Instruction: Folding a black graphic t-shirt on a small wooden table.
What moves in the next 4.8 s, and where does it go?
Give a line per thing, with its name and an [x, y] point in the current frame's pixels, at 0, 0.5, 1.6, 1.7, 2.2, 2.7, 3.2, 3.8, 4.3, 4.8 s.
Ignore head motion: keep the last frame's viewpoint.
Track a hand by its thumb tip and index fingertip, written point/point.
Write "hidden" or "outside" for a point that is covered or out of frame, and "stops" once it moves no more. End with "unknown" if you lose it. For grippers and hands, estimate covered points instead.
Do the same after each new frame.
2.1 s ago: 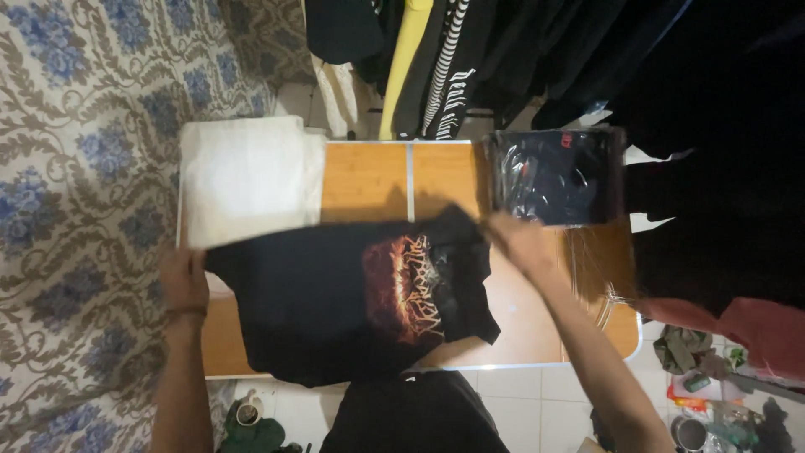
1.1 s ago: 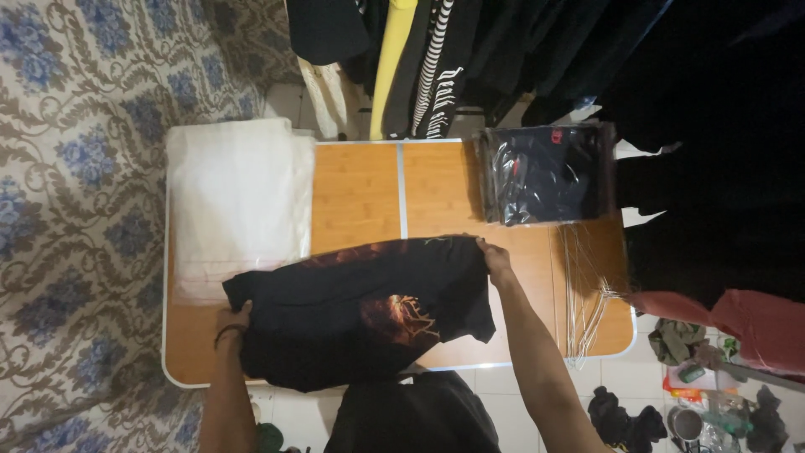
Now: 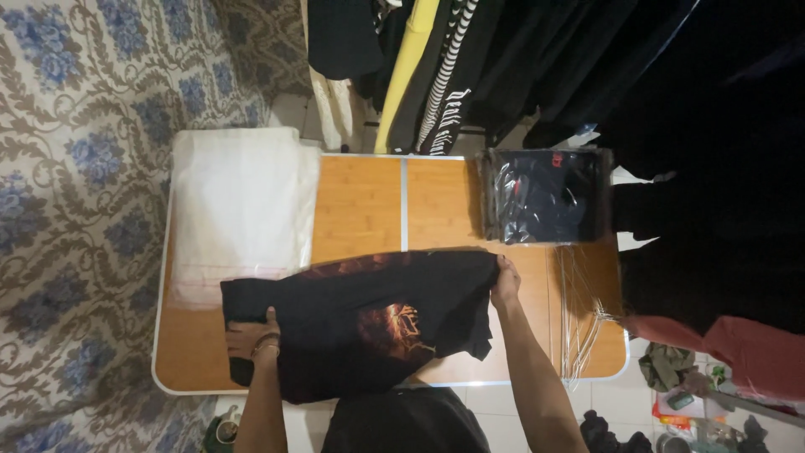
black graphic t-shirt: [362, 322] [361, 319] [361, 318] [362, 318] [353, 321] [352, 290] [350, 259] [352, 265] [362, 256] [396, 391]
left hand: [272, 306]/[223, 323] [258, 312]/[234, 325] [227, 304]/[236, 304] [243, 302]/[232, 307] [197, 292]/[207, 309] [135, 274]/[140, 282] [109, 296]/[115, 308] [102, 301]/[111, 292] [93, 296]/[98, 279] [6, 407]/[5, 397]
right hand: [502, 254]/[499, 252] [502, 253]/[496, 253] [504, 249]/[494, 248] [504, 250]/[493, 249] [490, 253]/[484, 254] [546, 216]/[541, 212] [578, 213]/[569, 208] [607, 207]/[597, 199] [625, 223]/[622, 217] [789, 349]/[788, 338]

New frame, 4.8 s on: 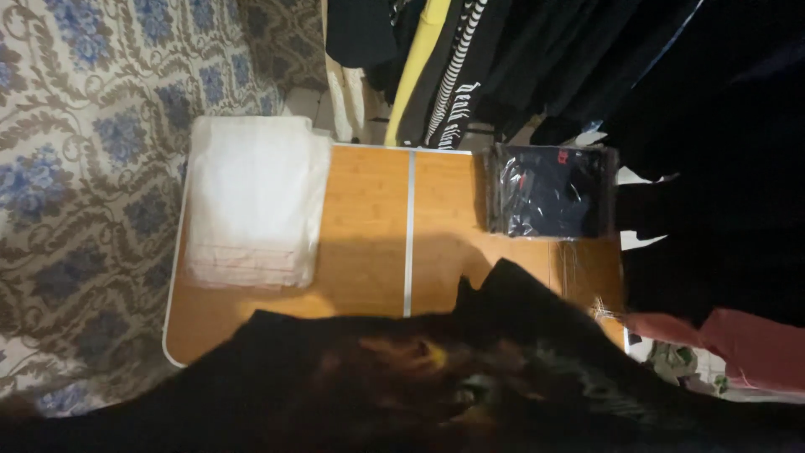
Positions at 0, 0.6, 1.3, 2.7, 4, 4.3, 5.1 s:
black graphic t-shirt: [396, 384] [391, 329] [391, 322] [385, 334] [389, 338] stops
left hand: [19, 383]/[19, 374] [261, 274]/[251, 269] [264, 269]/[257, 275] [265, 294]/[259, 302] [258, 271]/[257, 288] [278, 280]/[267, 282] [275, 295]/[261, 293]
right hand: [796, 360]/[796, 348] [540, 262]/[543, 263] [486, 302]/[512, 300] [508, 338]/[517, 340] [533, 275]/[541, 277] [524, 275]/[530, 276] [523, 294]/[517, 294]

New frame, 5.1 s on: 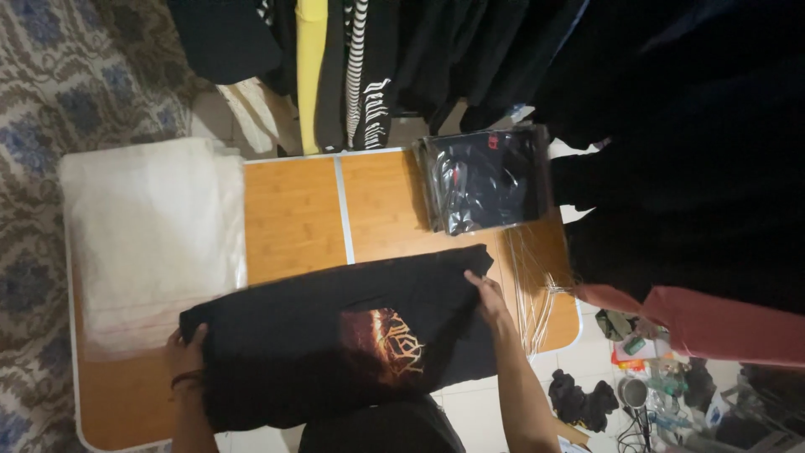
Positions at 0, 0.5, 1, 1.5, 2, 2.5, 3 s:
left hand: [206, 322]/[190, 322] [208, 326]/[199, 325] [202, 312]/[195, 324] [185, 296]/[181, 303] [185, 292]/[177, 302] [276, 295]/[253, 276] [293, 301]/[268, 279]
right hand: [466, 273]/[462, 271] [464, 286]/[456, 286] [473, 283]/[484, 285] [479, 247]/[482, 249] [487, 245]/[489, 248] [387, 281]/[399, 250] [432, 268]/[446, 241]

